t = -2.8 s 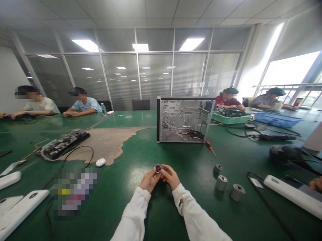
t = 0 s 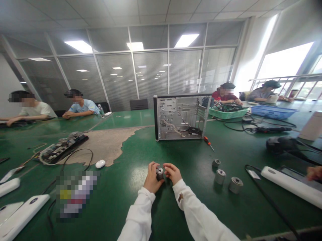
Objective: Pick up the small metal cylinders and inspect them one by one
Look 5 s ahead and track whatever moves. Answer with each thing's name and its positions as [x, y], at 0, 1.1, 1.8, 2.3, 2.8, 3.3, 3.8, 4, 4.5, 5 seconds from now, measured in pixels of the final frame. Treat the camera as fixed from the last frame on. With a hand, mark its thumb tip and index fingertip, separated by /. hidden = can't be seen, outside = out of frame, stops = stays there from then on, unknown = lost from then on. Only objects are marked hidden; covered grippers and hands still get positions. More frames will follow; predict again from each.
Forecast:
silver metal cylinder: [160, 173] [158, 172] [154, 170] [155, 170] [155, 170] [169, 178] [218, 186] [225, 189] stops
left hand: [161, 181]/[160, 166] [160, 177]/[159, 167] [153, 176]/[154, 164] [151, 177]/[154, 164] [151, 177]/[154, 165] [162, 181]/[161, 167] [159, 176]/[157, 164] [159, 176]/[157, 165] [156, 176]/[155, 166] [156, 174]/[155, 165]
right hand: [165, 167]/[164, 165] [164, 176]/[158, 169] [177, 177]/[172, 176] [184, 175]/[180, 177] [183, 175]/[180, 177] [168, 184]/[166, 171] [216, 192]/[225, 181] [205, 204]/[200, 191] [177, 175]/[172, 175] [230, 185]/[228, 179]

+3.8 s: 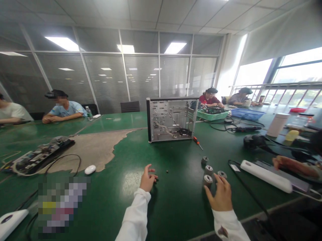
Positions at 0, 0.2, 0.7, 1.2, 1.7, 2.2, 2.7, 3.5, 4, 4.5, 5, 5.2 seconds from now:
silver metal cylinder: [208, 181] [213, 183] [213, 183] [213, 183] [212, 183] [232, 189] [233, 186] [234, 181] stops
silver metal cylinder: [221, 176] [221, 176] [221, 176] [221, 176] [221, 176] [221, 176] [221, 177] [160, 174] [155, 170] [154, 168] [150, 164] [149, 164]
left hand: [154, 177]/[152, 166] [154, 177]/[152, 166] [151, 178]/[149, 168] [151, 176]/[150, 166] [151, 175]/[149, 166] [151, 174]/[149, 166] [151, 175]/[149, 166] [153, 172]/[150, 165] [157, 173]/[157, 167] [153, 167]/[149, 165] [147, 164]/[149, 164] [145, 163]/[148, 164]
right hand: [206, 187]/[213, 176] [197, 199]/[192, 188] [171, 175]/[166, 175] [217, 179]/[216, 174] [212, 180]/[212, 177] [229, 188]/[231, 181] [221, 178]/[219, 168] [162, 182]/[161, 163] [165, 162]/[165, 161] [164, 160]/[163, 168] [161, 163]/[161, 169] [162, 163]/[162, 170]

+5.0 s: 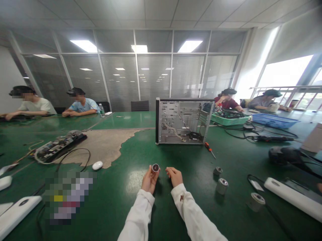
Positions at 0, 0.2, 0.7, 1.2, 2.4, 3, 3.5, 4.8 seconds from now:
silver metal cylinder: [155, 168] [154, 168] [155, 169] [152, 170] [161, 173] [162, 174] [172, 166] [160, 174]
left hand: [152, 166]/[154, 167] [151, 166]/[154, 167] [152, 167]/[155, 168] [151, 169]/[154, 166] [162, 176]/[164, 169] [166, 179]/[162, 164] [162, 175]/[157, 163] [162, 176]/[162, 172]
right hand: [167, 168]/[167, 175] [168, 168]/[168, 175] [167, 168]/[166, 177] [163, 170]/[161, 178] [164, 170]/[164, 170] [166, 170]/[164, 172] [179, 166]/[171, 165] [164, 173]/[163, 169]

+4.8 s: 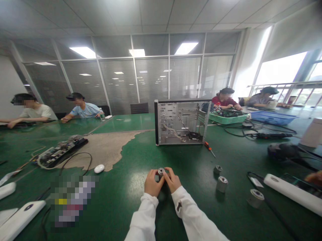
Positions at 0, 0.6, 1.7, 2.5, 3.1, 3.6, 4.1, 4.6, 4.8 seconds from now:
silver metal cylinder: [160, 174] [159, 175] [160, 175] [161, 175] [161, 175] [163, 177] [177, 186] [255, 197] [256, 197]
left hand: [163, 176]/[162, 173] [162, 178]/[161, 172] [162, 178]/[161, 173] [163, 179]/[161, 173] [159, 182]/[161, 172] [159, 181]/[163, 174] [169, 189]/[172, 178] [169, 184]/[172, 176] [167, 183]/[170, 176]
right hand: [164, 173]/[164, 170] [165, 177]/[161, 172] [178, 178]/[172, 174] [186, 179]/[182, 181] [185, 179]/[182, 181] [175, 183]/[173, 172] [181, 192]/[180, 175] [249, 204]/[258, 192] [213, 202]/[208, 188]

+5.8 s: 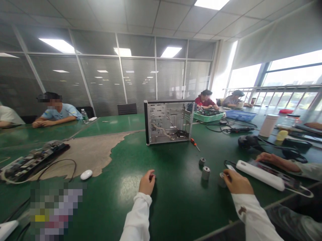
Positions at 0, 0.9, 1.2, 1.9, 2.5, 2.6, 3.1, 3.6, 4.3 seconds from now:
silver metal cylinder: [206, 173] [205, 172] [198, 170] [159, 171] [152, 169] [150, 169] [147, 168] [144, 169] [144, 171]
left hand: [154, 177]/[155, 171] [154, 178]/[156, 172] [154, 178]/[156, 172] [157, 176]/[155, 165] [155, 171]/[153, 165] [153, 170]/[150, 165] [145, 166]/[141, 167] [142, 167]/[144, 167] [142, 167]/[147, 165]
right hand: [225, 174]/[225, 172] [208, 176]/[207, 166] [197, 172]/[197, 160] [165, 177]/[162, 166] [159, 172]/[158, 164] [158, 173]/[157, 164] [157, 176]/[155, 165] [155, 183]/[149, 169] [159, 173]/[158, 165]

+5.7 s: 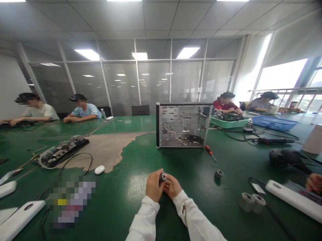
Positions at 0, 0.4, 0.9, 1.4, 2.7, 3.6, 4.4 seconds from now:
silver metal cylinder: [163, 177] [168, 174] [171, 176] [169, 177] [158, 176] [156, 179] [155, 181]
left hand: [165, 181]/[163, 172] [160, 176]/[157, 168] [160, 176]/[157, 168] [162, 178]/[160, 169] [159, 181]/[159, 175] [157, 185]/[157, 177] [158, 185]/[158, 177]
right hand: [166, 175]/[164, 175] [175, 171]/[168, 172] [178, 172]/[169, 167] [174, 173]/[172, 164] [171, 176]/[170, 173] [162, 188]/[157, 177] [161, 187]/[155, 177]

